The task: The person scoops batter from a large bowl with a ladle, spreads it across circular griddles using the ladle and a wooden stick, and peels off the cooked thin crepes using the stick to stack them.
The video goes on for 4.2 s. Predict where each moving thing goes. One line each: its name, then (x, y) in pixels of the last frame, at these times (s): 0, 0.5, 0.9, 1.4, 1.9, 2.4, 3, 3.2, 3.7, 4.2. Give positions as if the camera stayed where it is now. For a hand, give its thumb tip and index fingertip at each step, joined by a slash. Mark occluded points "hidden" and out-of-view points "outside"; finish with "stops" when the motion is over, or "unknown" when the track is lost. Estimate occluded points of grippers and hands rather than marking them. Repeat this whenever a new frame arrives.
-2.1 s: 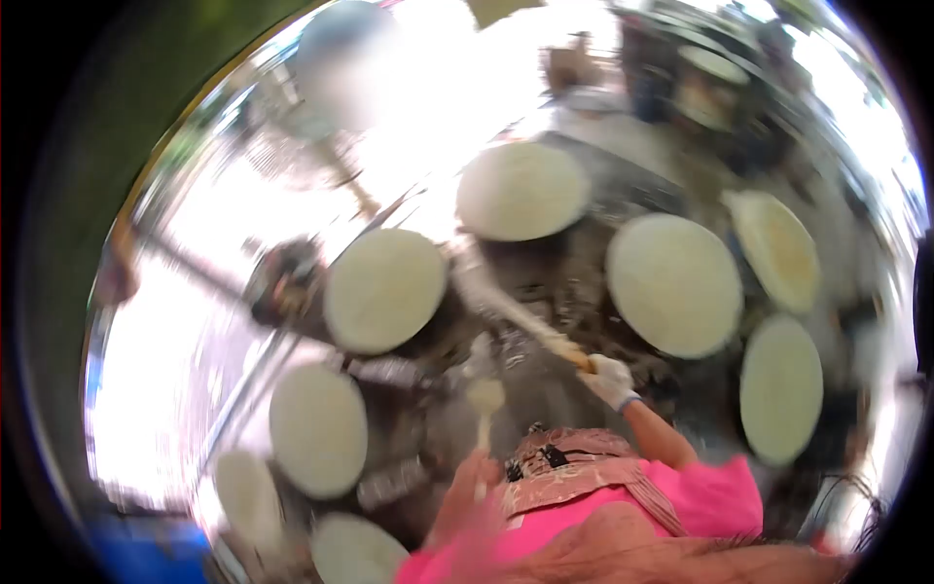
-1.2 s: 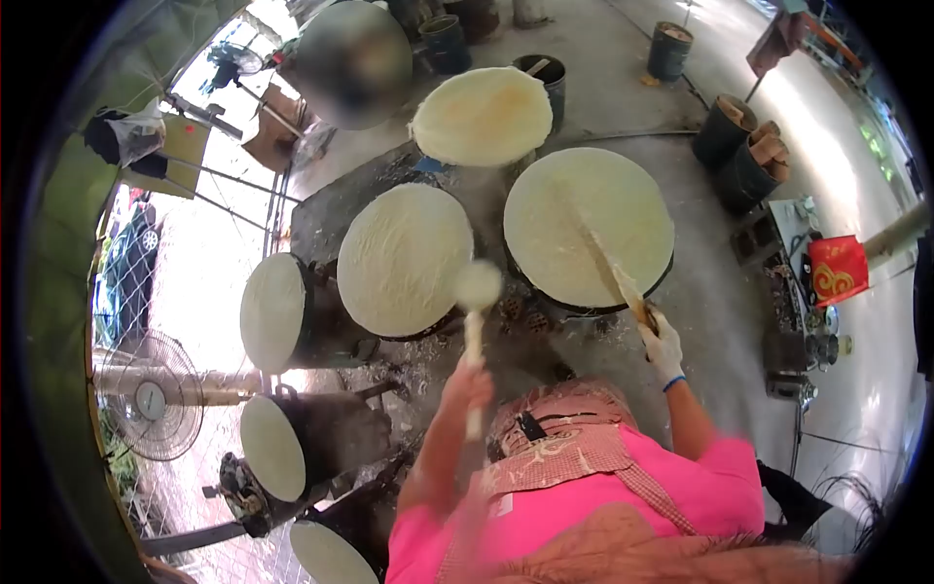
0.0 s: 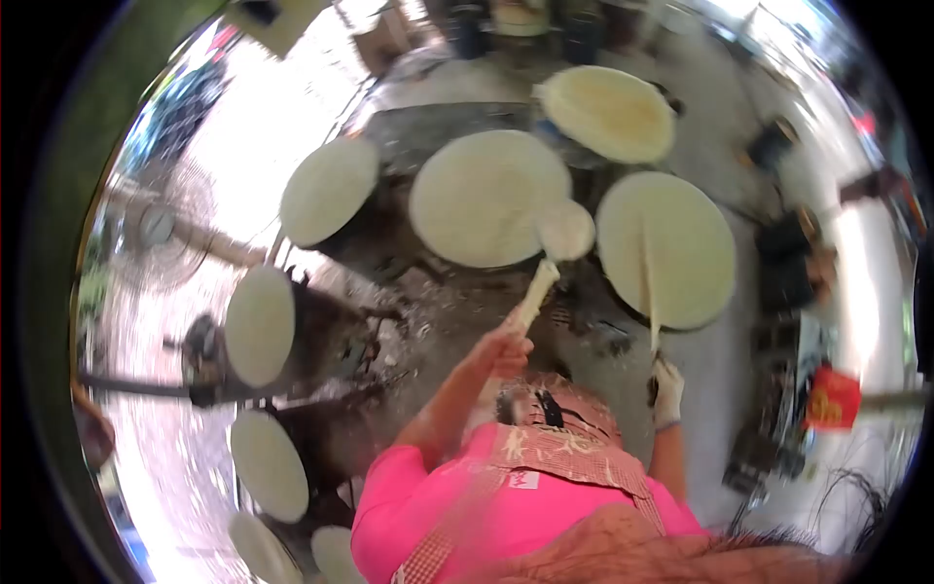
ladle with wooden handle: (543, 280) (420, 377) (420, 350) (412, 378) (409, 363) (408, 378) (417, 528) (476, 553) (505, 582) (443, 527)
long flat wooden stick: (652, 299) (569, 203) (467, 106) (426, 125) (421, 122) (510, 111) (348, 448) (386, 485) (423, 551) (432, 347)
left hand: (519, 324)/(520, 330) (419, 394)/(420, 408) (424, 382)/(430, 390) (425, 401)/(432, 413) (420, 394)/(430, 399) (415, 399)/(423, 414) (435, 525)/(448, 531) (483, 546)/(498, 547) (531, 571)/(547, 568) (460, 541)/(470, 555)
right hand: (654, 367)/(649, 369) (595, 279)/(599, 278) (529, 131)/(532, 130) (485, 120)/(486, 120) (487, 120)/(489, 118) (548, 155)/(547, 153) (398, 409)/(400, 401) (414, 432)/(409, 426) (428, 506)/(423, 495) (509, 383)/(511, 372)

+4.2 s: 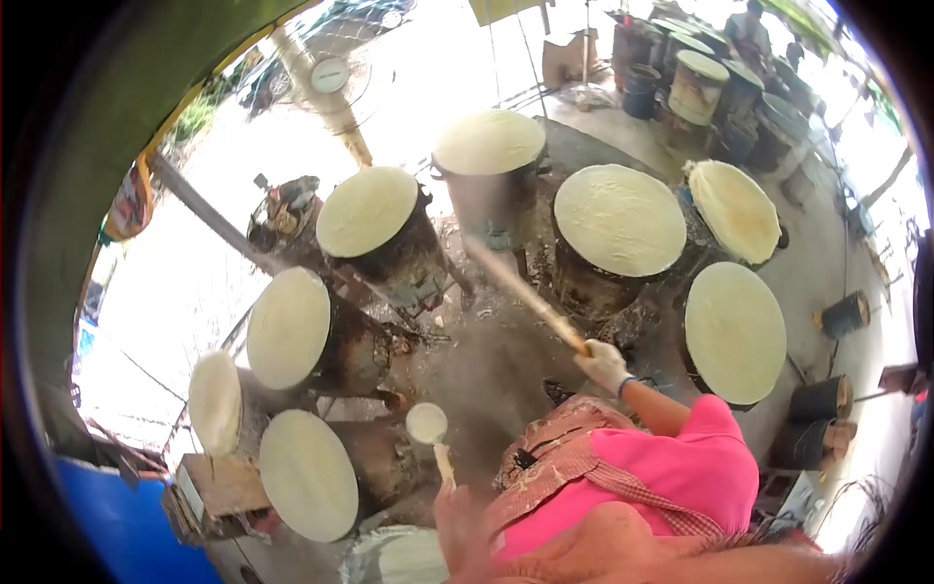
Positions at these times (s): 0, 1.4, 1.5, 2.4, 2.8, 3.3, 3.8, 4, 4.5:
ladle with wooden handle: (441, 456) (445, 294) (442, 295) (426, 308) (431, 306) (434, 303) (437, 295) stops
long flat wooden stick: (530, 296) (580, 200) (638, 168) (533, 244) (531, 214) (533, 193) (529, 195) (525, 199) (614, 164)
left hand: (447, 478)/(447, 498) (435, 313)/(429, 323) (432, 314)/(426, 325) (426, 321)/(420, 332) stops
right hand: (576, 359)/(580, 354) (597, 257)/(596, 257) (616, 232)/(615, 232) (592, 262)/(599, 256) (580, 246)/(592, 241) (590, 223)/(594, 219) (588, 225)/(594, 222) (589, 222)/(596, 218) (634, 206)/(641, 211)

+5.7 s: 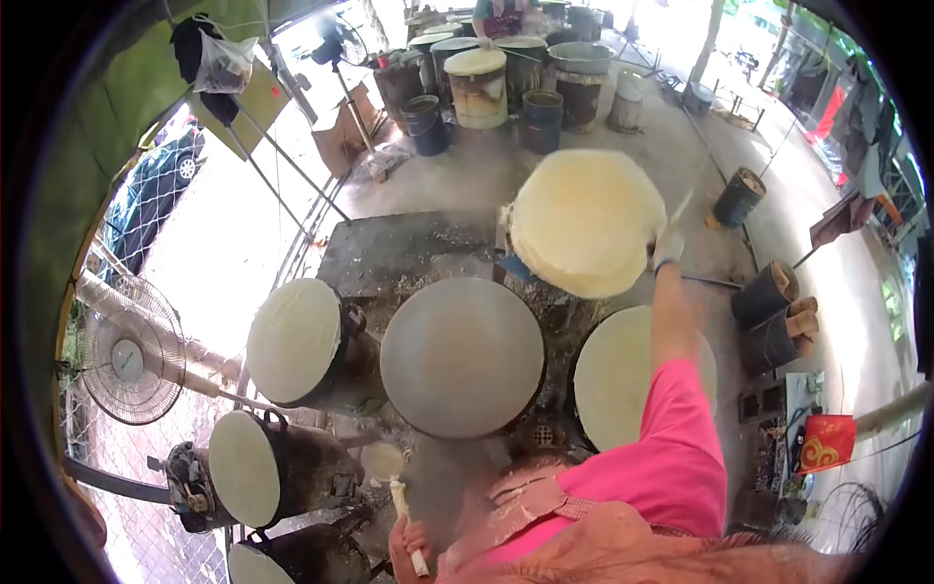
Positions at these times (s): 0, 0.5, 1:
ladle with wooden handle: (398, 496) (410, 508) (421, 580)
long flat wooden stick: (676, 216) (654, 223) (544, 228)
thin round crepe: (587, 220) (580, 236) (582, 245)
left hand: (399, 514)/(402, 535) (413, 521)/(422, 538) (396, 555)/(409, 560)
right hand: (658, 225)/(654, 234) (638, 259)/(637, 266) (571, 278)/(580, 275)

